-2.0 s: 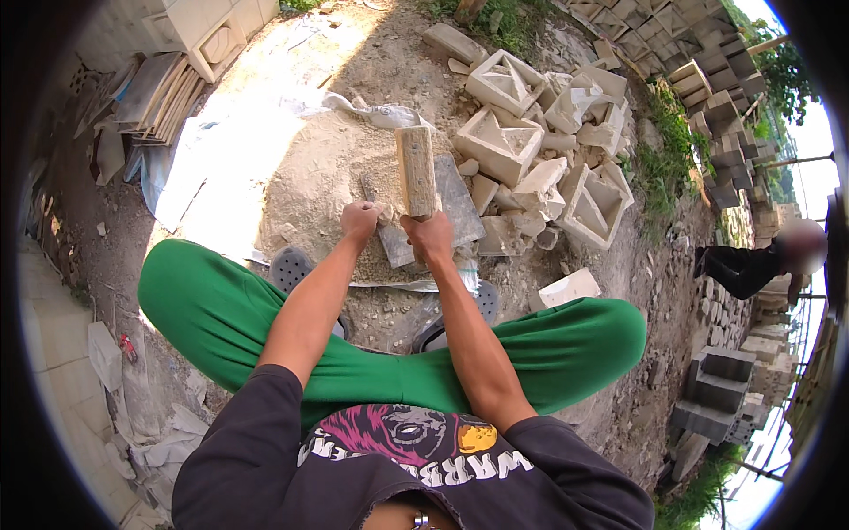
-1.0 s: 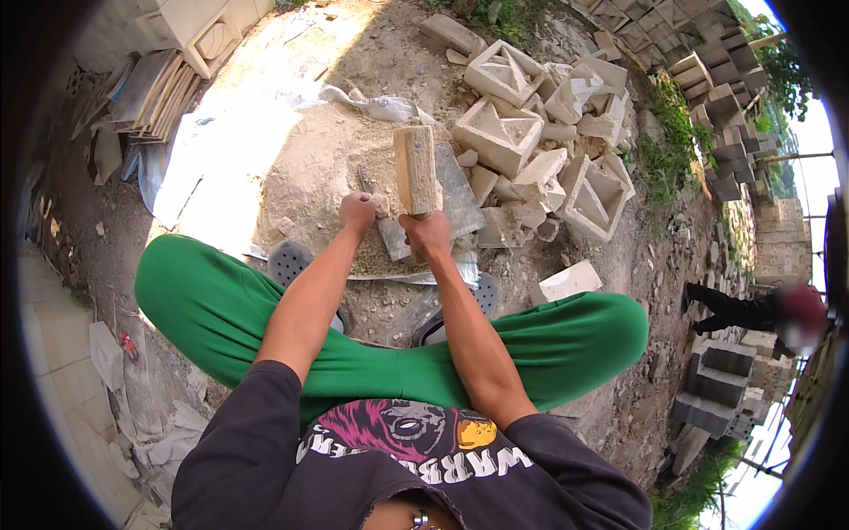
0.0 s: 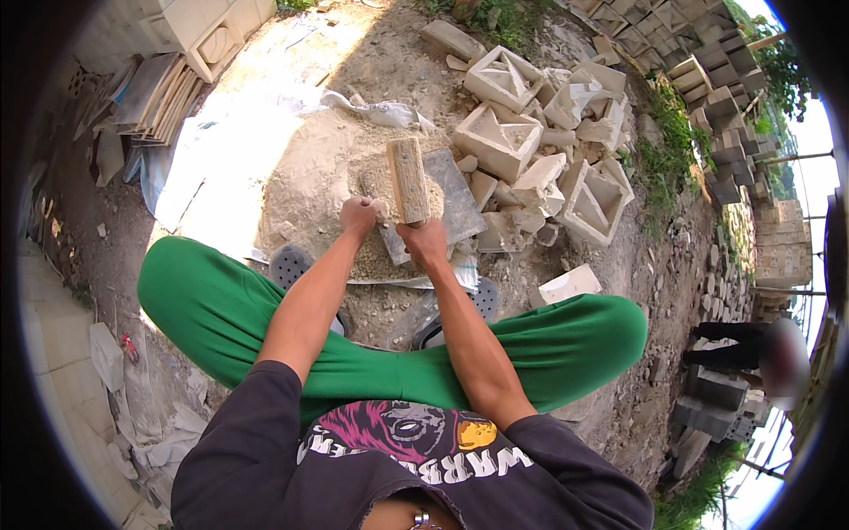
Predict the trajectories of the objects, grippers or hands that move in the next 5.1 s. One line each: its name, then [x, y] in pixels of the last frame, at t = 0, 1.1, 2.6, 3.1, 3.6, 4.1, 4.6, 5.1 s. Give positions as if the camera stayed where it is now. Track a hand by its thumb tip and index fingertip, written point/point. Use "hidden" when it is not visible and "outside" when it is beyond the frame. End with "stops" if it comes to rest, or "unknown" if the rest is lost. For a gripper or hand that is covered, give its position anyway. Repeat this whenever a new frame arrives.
wooden mallet: [409, 183] [422, 200] [431, 179] [406, 184] [409, 178] [410, 176] [412, 188] [454, 188]
small beige stone chunk: hidden hidden hidden hidden [353, 205] [352, 204] [348, 204] [371, 198]
left hand: [380, 204]/[374, 206] [388, 201]/[382, 199] [383, 198]/[385, 195] [355, 203]/[353, 192] [357, 204]/[348, 196] [360, 205]/[347, 198] [360, 206]/[346, 203] [385, 200]/[375, 197]
right hand: [401, 230]/[410, 236] [413, 242]/[420, 248] [422, 232]/[427, 237] [402, 235]/[410, 242] [405, 230]/[413, 237] [403, 228]/[411, 236] [406, 232]/[411, 242] [435, 229]/[437, 239]

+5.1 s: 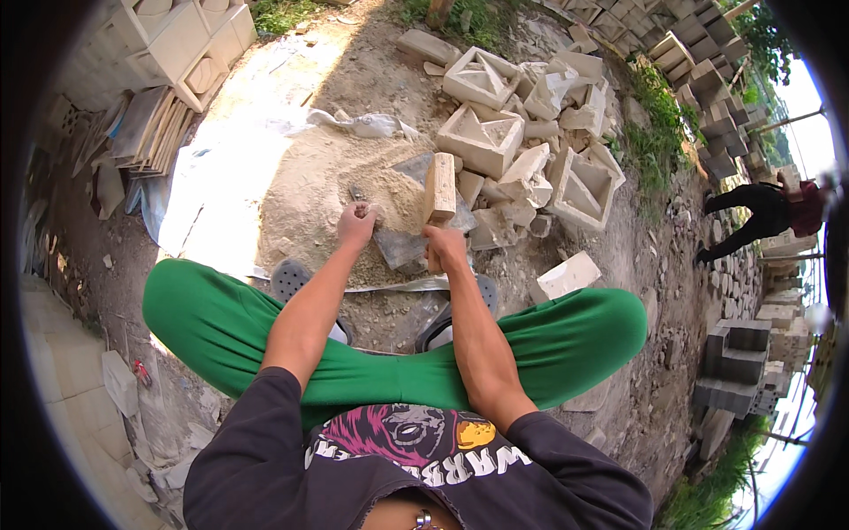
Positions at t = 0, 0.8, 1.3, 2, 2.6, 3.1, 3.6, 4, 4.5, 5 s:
wooden mallet: [439, 189] [405, 167] [400, 172] [417, 175] [405, 192] [409, 176] [403, 168] [401, 165] [408, 169] [405, 176]
small beige stone chunk: [361, 209] [378, 216] stops
right hand: [425, 232]/[428, 241] [397, 219]/[403, 225] [399, 221]/[407, 230] [399, 222]/[409, 225] [401, 234]/[410, 239] [399, 221]/[408, 228] [397, 216]/[408, 215] [401, 213]/[409, 219] [401, 219]/[408, 225] [403, 228]/[411, 233]

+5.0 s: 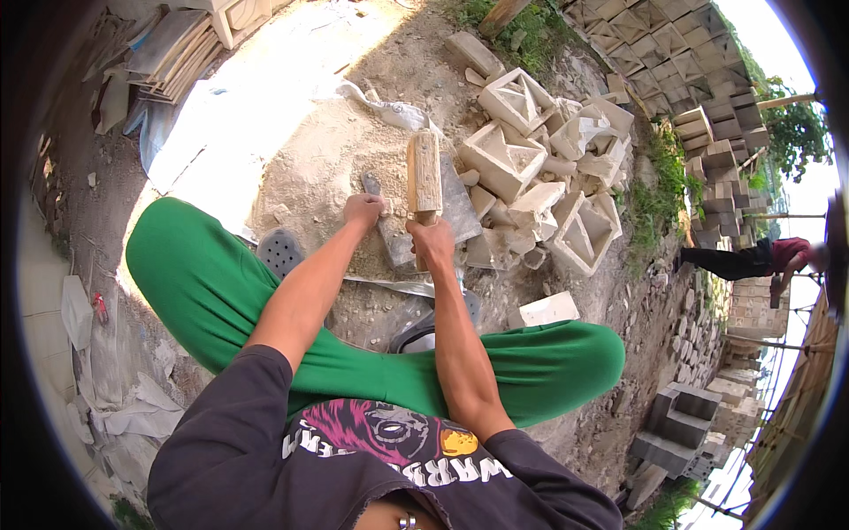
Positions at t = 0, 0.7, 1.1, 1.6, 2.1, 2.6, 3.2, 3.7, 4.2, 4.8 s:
wooden mallet: [424, 175] [417, 197] [423, 166] [429, 169] [420, 166] [417, 166] [413, 158] [399, 166] [405, 171] [423, 160]
left hand: [382, 205]/[381, 203] [383, 207]/[382, 205] [384, 204]/[380, 204] [386, 204]/[381, 205] [383, 203]/[379, 205] [382, 203]/[377, 205] [386, 207]/[376, 204] [358, 203]/[348, 204] stops

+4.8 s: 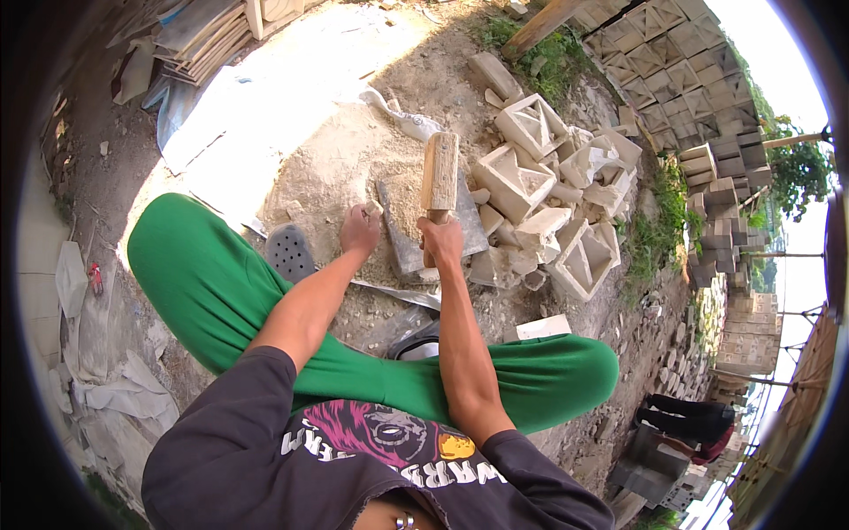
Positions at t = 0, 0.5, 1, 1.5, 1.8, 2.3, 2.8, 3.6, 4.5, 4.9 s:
wooden mallet: [440, 175] [439, 169] [425, 184] [430, 184] [426, 211] [479, 203] [494, 190] [551, 176] [533, 180] [461, 204]
grey square tile: [431, 221] [431, 221] [431, 221] [431, 221] [431, 221] [426, 219] [421, 202] [442, 188] [429, 229] [428, 230]
left hand: [376, 212]/[365, 209] [369, 216]/[358, 212] [370, 217]/[359, 212] [368, 217]/[357, 211] [371, 218]/[359, 213] [413, 252]/[398, 265] [397, 221]/[393, 233] [416, 196]/[420, 199] [409, 256]/[406, 257] [373, 230]/[363, 217]
right hand: [421, 225]/[426, 232] [419, 219]/[423, 228] [411, 235]/[418, 244] [415, 232]/[419, 236] [415, 252]/[417, 261] [451, 240]/[449, 247] [462, 229]/[461, 234] [507, 213]/[504, 217] [491, 216]/[488, 220] [432, 238]/[431, 243]

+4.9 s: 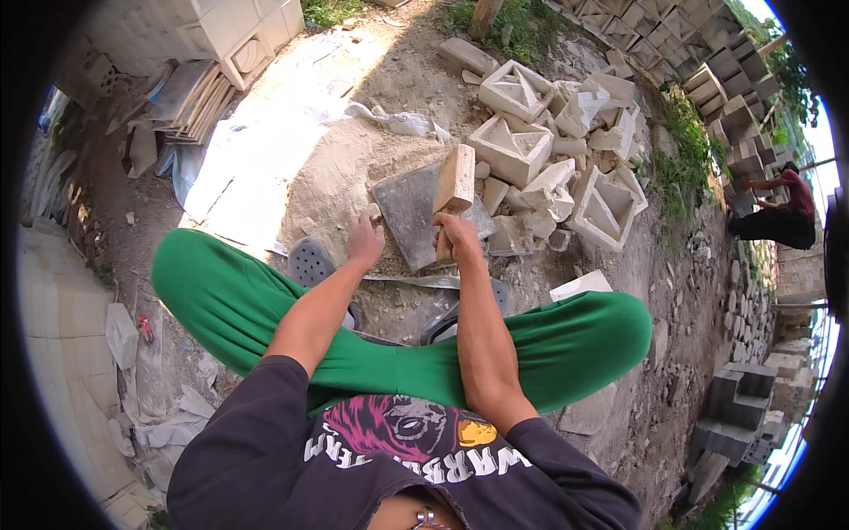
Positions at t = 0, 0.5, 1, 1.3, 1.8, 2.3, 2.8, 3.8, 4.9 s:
wooden mallet: [454, 182] [443, 208] [444, 210] [441, 208] [442, 208] [453, 188] [435, 189] [424, 186] [428, 166]
pale stone lump: [373, 212] [368, 204] [391, 204] [400, 213] stops
left hand: [383, 229]/[371, 220] [378, 217]/[371, 207] [397, 214]/[390, 198] [406, 219]/[403, 206] [410, 220]/[404, 210] [406, 214]/[401, 209] [406, 215]/[400, 213] [400, 215]/[396, 215] [399, 212]/[395, 213]
right hand: [434, 220]/[437, 226] [428, 250]/[433, 257] [429, 251]/[433, 254] [427, 247]/[433, 252] [425, 246]/[430, 249] [425, 222]/[428, 230] [424, 227]/[429, 236] [418, 228]/[424, 232] [418, 212]/[427, 215]

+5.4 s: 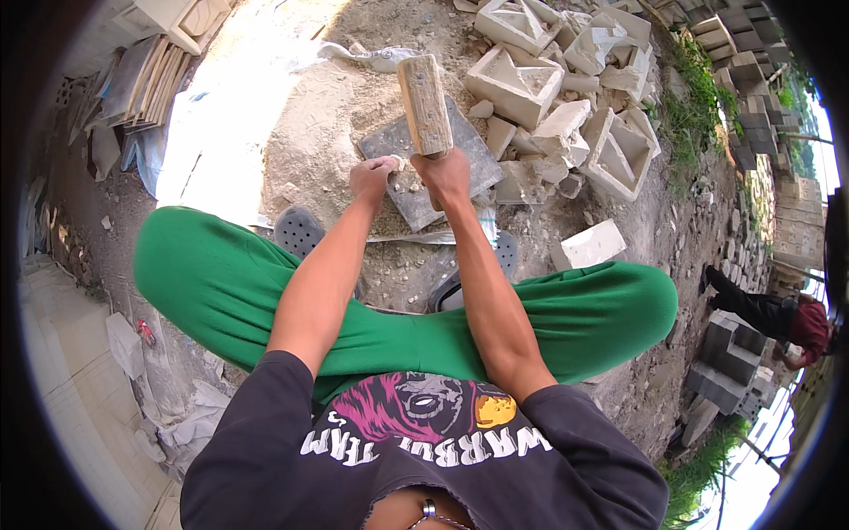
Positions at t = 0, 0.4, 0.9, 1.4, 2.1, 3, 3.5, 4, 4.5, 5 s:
wooden mallet: [424, 109] [426, 129] [435, 123] [426, 129] [441, 143] [436, 130] [428, 148] [428, 141] [422, 136] [427, 132]
right hand: [413, 160]/[424, 161] [420, 175]/[426, 180] [424, 173]/[430, 178] [424, 178]/[429, 185] [427, 191]/[436, 196] [421, 182]/[428, 188] [417, 197]/[430, 200] [412, 191]/[418, 196] [416, 186]/[426, 192] [420, 186]/[427, 191]

